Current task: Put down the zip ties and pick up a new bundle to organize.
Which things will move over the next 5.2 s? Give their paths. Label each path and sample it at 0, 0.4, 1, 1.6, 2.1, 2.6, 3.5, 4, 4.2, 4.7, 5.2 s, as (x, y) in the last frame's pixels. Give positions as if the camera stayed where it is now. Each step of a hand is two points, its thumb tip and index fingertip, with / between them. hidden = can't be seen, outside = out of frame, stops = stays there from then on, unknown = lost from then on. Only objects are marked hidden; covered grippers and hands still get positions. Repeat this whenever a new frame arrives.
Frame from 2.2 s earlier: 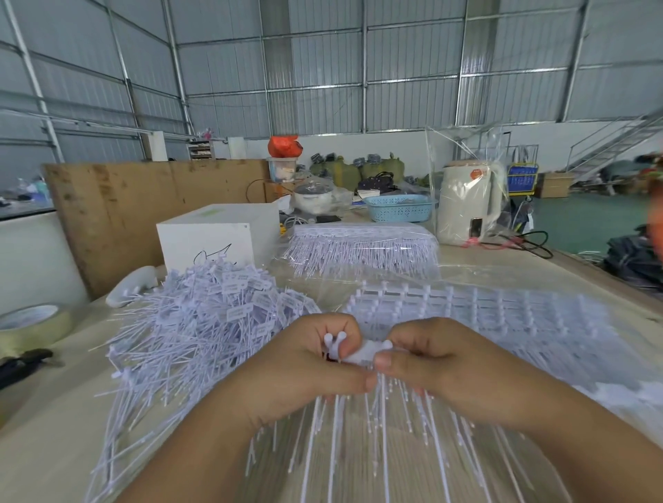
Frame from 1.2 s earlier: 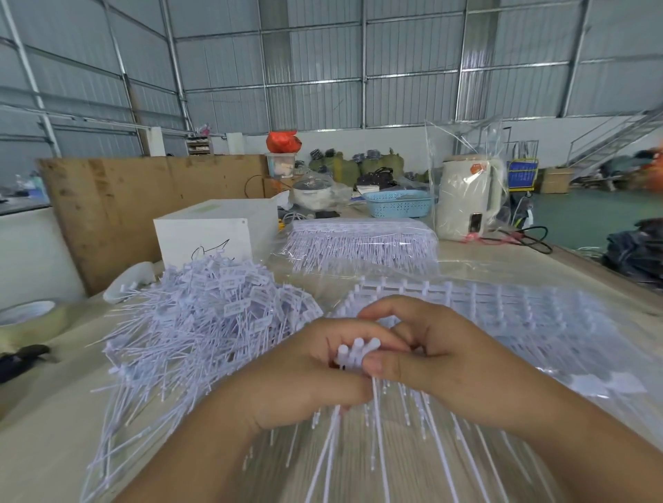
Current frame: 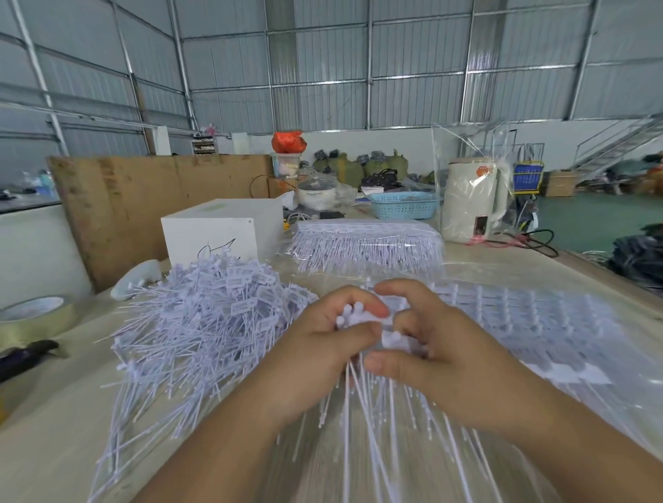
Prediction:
bunch of white zip ties: (360, 337) (363, 369) (368, 354) (366, 369) (358, 331) (351, 327) (342, 345) (345, 324) (357, 334) (363, 350) (361, 380)
left hand: (383, 331)/(393, 319) (381, 385)/(414, 373) (382, 359)/(404, 350) (405, 383)/(420, 377) (380, 322)/(389, 324) (382, 318)/(392, 314) (370, 358)/(377, 347) (373, 314)/(377, 309) (392, 318)/(391, 314) (403, 365)/(411, 349) (392, 398)/(418, 382)
right hand: (360, 367)/(363, 297) (360, 418)/(360, 275) (367, 396)/(375, 259) (359, 432)/(367, 267) (391, 325)/(398, 334) (393, 317)/(391, 298) (374, 355)/(398, 365) (379, 304)/(400, 330) (437, 258)/(453, 294) (367, 400)/(359, 295) (357, 443)/(345, 301)

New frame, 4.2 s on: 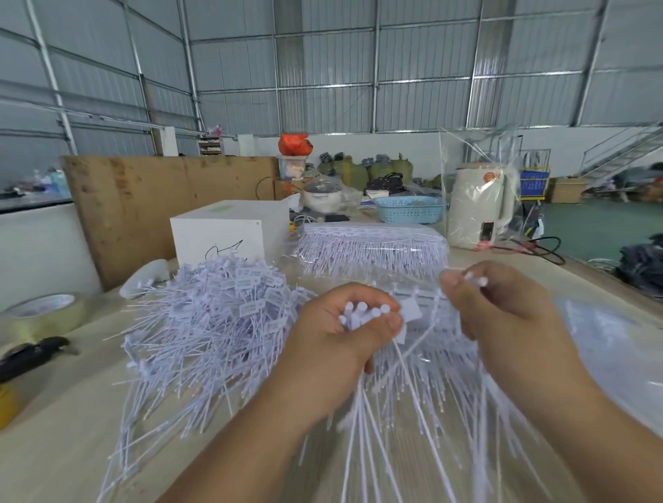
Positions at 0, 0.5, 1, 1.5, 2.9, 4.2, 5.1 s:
bunch of white zip ties: (369, 337) (376, 354) (373, 383) (357, 357) (321, 316) (371, 375) (379, 342)
left hand: (404, 323)/(403, 318) (415, 369)/(424, 353) (403, 402)/(430, 386) (377, 371)/(388, 358) (346, 292)/(337, 284) (391, 419)/(414, 383) (425, 343)/(406, 339)
right hand: (450, 265)/(464, 300) (380, 403)/(371, 299) (369, 445)/(357, 304) (373, 375)/(387, 364) (416, 297)/(427, 316) (373, 417)/(378, 352) (431, 285)/(440, 315)

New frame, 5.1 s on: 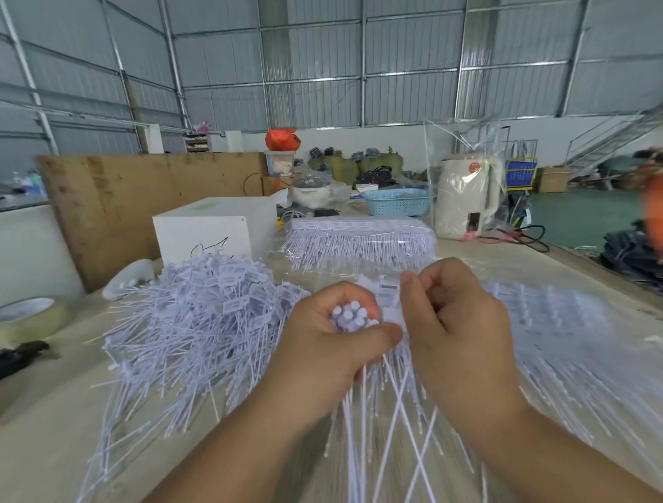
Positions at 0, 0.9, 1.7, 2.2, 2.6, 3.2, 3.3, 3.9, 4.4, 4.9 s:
bunch of white zip ties: (357, 334) (351, 335) (348, 329) (332, 329) (332, 329) (289, 327) (305, 324) (327, 333) (347, 332) (336, 325)
left hand: (403, 333)/(383, 329) (383, 346)/(386, 326) (374, 337)/(373, 315) (369, 322)/(355, 310) (359, 301)/(350, 303) (303, 281)/(288, 286) (327, 288)/(312, 288) (356, 311)/(343, 301) (398, 342)/(375, 308) (360, 306)/(346, 287)
right hand: (408, 275)/(418, 304) (400, 325)/(388, 298) (383, 329)/(360, 286) (381, 326)/(395, 348) (372, 320)/(381, 341) (379, 284)/(384, 312) (355, 319)/(353, 314) (360, 334)/(373, 337) (366, 332)/(384, 318) (369, 324)/(391, 348)

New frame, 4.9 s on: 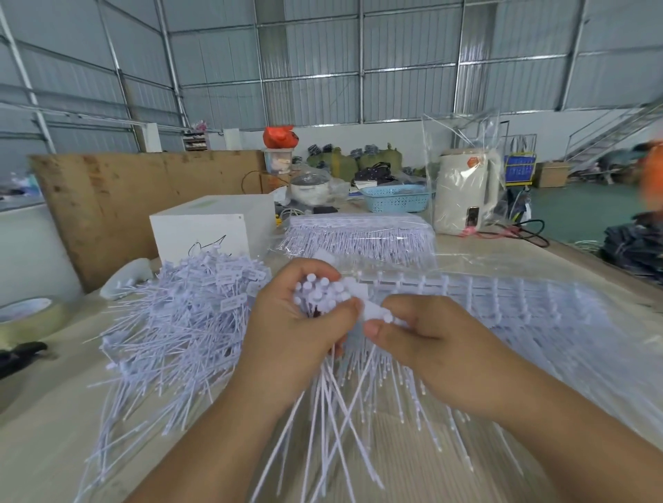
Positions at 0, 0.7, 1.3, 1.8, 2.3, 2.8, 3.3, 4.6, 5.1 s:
bunch of white zip ties: (331, 322) (330, 328) (313, 338) (302, 327) (308, 337) (290, 325) (348, 333) (371, 324) (278, 298)
left hand: (356, 302)/(342, 283) (353, 291)/(331, 272) (336, 304)/(321, 284) (318, 287)/(301, 271) (329, 298)/(312, 285) (314, 288)/(298, 272) (382, 349)/(364, 294) (397, 371)/(400, 348) (289, 313)/(256, 289)
right hand: (365, 320)/(388, 344) (353, 306)/(349, 334) (341, 333)/(369, 343) (357, 313)/(396, 351) (371, 360)/(374, 359) (385, 287)/(380, 316) (371, 300)/(374, 325) (381, 293)/(393, 274) (354, 389)/(373, 402)

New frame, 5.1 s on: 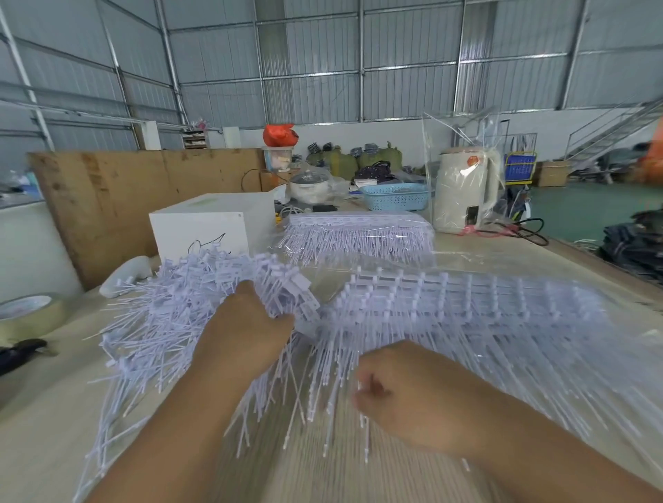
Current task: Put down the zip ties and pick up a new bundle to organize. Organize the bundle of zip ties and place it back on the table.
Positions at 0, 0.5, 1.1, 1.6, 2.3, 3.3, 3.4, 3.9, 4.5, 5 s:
strip of joined white zip ties: hidden hidden hidden hidden hidden (370, 346) (371, 343) (366, 344) (382, 347) (383, 320)
clear plastic bag of zip tie strips: (482, 324) (482, 324) (482, 324) (470, 314) (474, 317) (503, 323) (506, 325) (500, 319) (499, 324) (507, 321)
left hand: (289, 310)/(256, 286) (290, 309)/(251, 275) (337, 328)/(337, 314) (356, 314)/(356, 333) (351, 314)/(375, 314) (357, 322)/(370, 315) (364, 331)/(370, 326) (371, 345)/(382, 347) (380, 377)/(385, 348) (324, 268)/(357, 293)
right hand: (353, 386)/(372, 398) (361, 347)/(383, 360) (400, 375)/(392, 375) (380, 348)/(371, 354) (391, 346)/(351, 327) (395, 358)/(373, 348) (392, 352)/(380, 340) (381, 320)/(382, 322) (349, 335)/(378, 336) (355, 328)/(360, 314)

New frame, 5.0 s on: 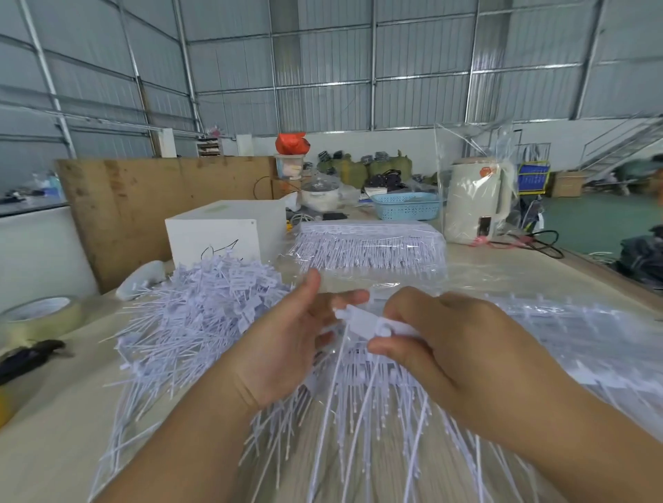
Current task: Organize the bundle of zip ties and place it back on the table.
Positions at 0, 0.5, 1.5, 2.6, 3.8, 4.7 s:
strip of joined white zip ties: (399, 334) (409, 342) (382, 315) (390, 315) (366, 283) (366, 277)
left hand: (339, 280)/(370, 305) (378, 343)/(387, 335) (278, 272)/(285, 273) (362, 306)/(375, 293) (315, 274)/(319, 278) (303, 266)/(302, 264)
right hand: (371, 342)/(375, 327) (373, 341)/(392, 344) (389, 331)/(420, 338) (373, 377)/(422, 336) (379, 311)/(386, 253) (452, 296)/(424, 277)

